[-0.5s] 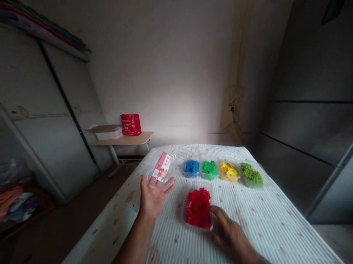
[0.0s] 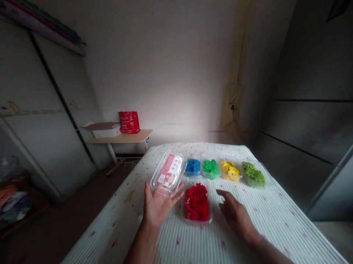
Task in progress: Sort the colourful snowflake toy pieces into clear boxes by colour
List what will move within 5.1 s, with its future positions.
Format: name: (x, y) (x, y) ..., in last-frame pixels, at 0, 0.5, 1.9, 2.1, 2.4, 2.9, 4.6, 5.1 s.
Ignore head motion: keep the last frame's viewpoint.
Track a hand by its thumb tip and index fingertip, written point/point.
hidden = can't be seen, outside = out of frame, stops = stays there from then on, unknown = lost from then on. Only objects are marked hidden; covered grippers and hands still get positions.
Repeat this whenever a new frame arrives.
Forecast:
clear lid with red label: (169, 172) (178, 175) (195, 198) stops
left hand: (148, 183)/(168, 173) (154, 185)/(177, 178) (183, 199)/(182, 186) (182, 198)/(183, 185) (182, 197)/(184, 185) (182, 197)/(184, 185) (183, 196)/(184, 184) (184, 196)/(180, 182)
right hand: (223, 206)/(215, 193) (197, 172)/(198, 159) (205, 178)/(204, 183) (205, 178)/(205, 184) (205, 179)/(204, 184) (205, 180)/(203, 183) (192, 182)/(196, 183) unknown

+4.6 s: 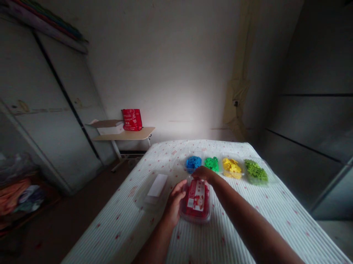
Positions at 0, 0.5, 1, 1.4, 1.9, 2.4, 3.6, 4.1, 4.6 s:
clear box of red snowflake pieces: (196, 203) (196, 203) (197, 202) (196, 203) (197, 204) (196, 202) (269, 226) hidden hidden
clear lid with red label: (196, 197) (197, 196) (196, 196) (196, 197) (197, 197) (197, 197) (271, 219) hidden hidden
left hand: (185, 192)/(186, 181) (185, 192)/(182, 178) (186, 198)/(184, 179) (186, 200)/(184, 180) (188, 201)/(186, 180) (188, 196)/(186, 181) (197, 201)/(201, 198) (198, 204)/(202, 200) (171, 187)/(170, 181)

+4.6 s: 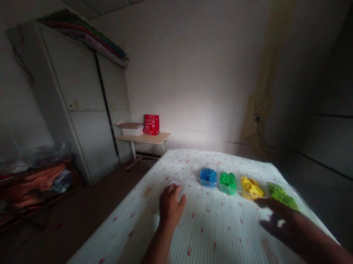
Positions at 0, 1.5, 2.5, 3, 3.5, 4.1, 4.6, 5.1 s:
clear box of blue snowflake pieces: (208, 177) (200, 219) stops
clear lid with red label: (176, 188) (177, 178) (200, 203) (202, 209) (202, 211) stops
left hand: (187, 197)/(186, 190) (167, 187)/(179, 180) (190, 199)/(184, 208) (191, 206)/(189, 208) (191, 208)/(195, 192) stops

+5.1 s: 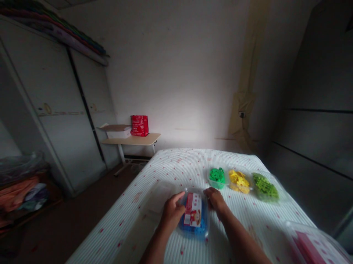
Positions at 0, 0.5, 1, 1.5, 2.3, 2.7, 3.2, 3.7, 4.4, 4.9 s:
clear box of blue snowflake pieces: (194, 218) (194, 219) (195, 218) (211, 227) (212, 228) (213, 228) (212, 226) (212, 228) (213, 228) (249, 245)
clear lid with red label: (194, 210) (194, 211) (196, 211) (211, 220) (213, 221) (213, 222) (213, 220) (213, 221) (215, 222) (250, 237)
left hand: (183, 208)/(184, 192) (182, 207)/(186, 192) (184, 199)/(184, 188) (199, 213)/(197, 197) (199, 214)/(199, 198) (200, 215)/(199, 198) (199, 210)/(197, 194) (197, 209)/(198, 196) (199, 206)/(198, 193) (202, 210)/(199, 196)
right hand: (205, 191)/(206, 196) (205, 192)/(203, 197) (206, 192)/(202, 188) (222, 200)/(218, 198) (227, 239)/(224, 238) (226, 242)/(223, 238) (226, 216)/(225, 221) (225, 209)/(224, 220) (230, 210)/(226, 199) (265, 222)/(255, 205)

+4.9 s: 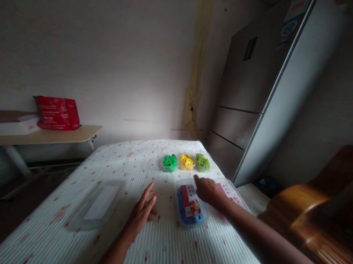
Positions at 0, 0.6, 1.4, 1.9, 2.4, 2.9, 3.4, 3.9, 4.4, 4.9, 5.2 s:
clear box of blue snowflake pieces: (190, 206) (198, 207) (198, 214) stops
clear box of green snowflake pieces: (169, 163) (169, 163) (169, 163) (169, 163) (169, 162) (152, 177) (138, 199) (135, 206) stops
clear lid with red label: (191, 200) (198, 202) (199, 208) stops
plain clear lid: (101, 202) (101, 202) (101, 202) (101, 202) (101, 202) (101, 202) (101, 202) (104, 200) (104, 198) (95, 181) (85, 181)
left hand: (154, 195)/(151, 184) (154, 196)/(152, 184) (154, 196)/(151, 185) (154, 195)/(152, 184) (141, 191)/(142, 183) (125, 190)/(129, 183) (104, 193)/(111, 186) (115, 205)/(102, 194) (113, 201)/(101, 190) (104, 191)/(95, 178) (76, 197)/(90, 178)
right hand: (201, 186)/(196, 177) (205, 187)/(201, 181) (182, 214)/(180, 194) (178, 189)/(178, 180) (160, 175)/(160, 169) (150, 197)/(145, 191) (139, 226)/(128, 227) (139, 229)/(126, 236) (149, 212)/(139, 214) stops

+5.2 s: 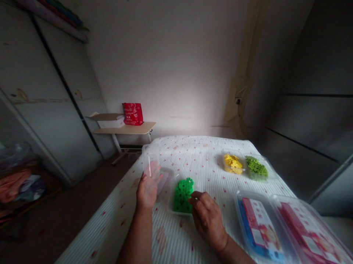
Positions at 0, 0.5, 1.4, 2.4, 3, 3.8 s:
plain clear lid: (151, 164) (157, 165) (172, 179) (184, 192) stops
left hand: (145, 174)/(152, 162) (141, 177)/(161, 164) (156, 177)/(176, 171) (174, 180)/(174, 173) (174, 180)/(176, 172) (178, 187)/(176, 172)
right hand: (195, 206)/(188, 203) (193, 211)/(184, 204) (189, 158)/(183, 156) (194, 173)/(194, 176) (190, 175)/(194, 178) (195, 198)/(194, 168)

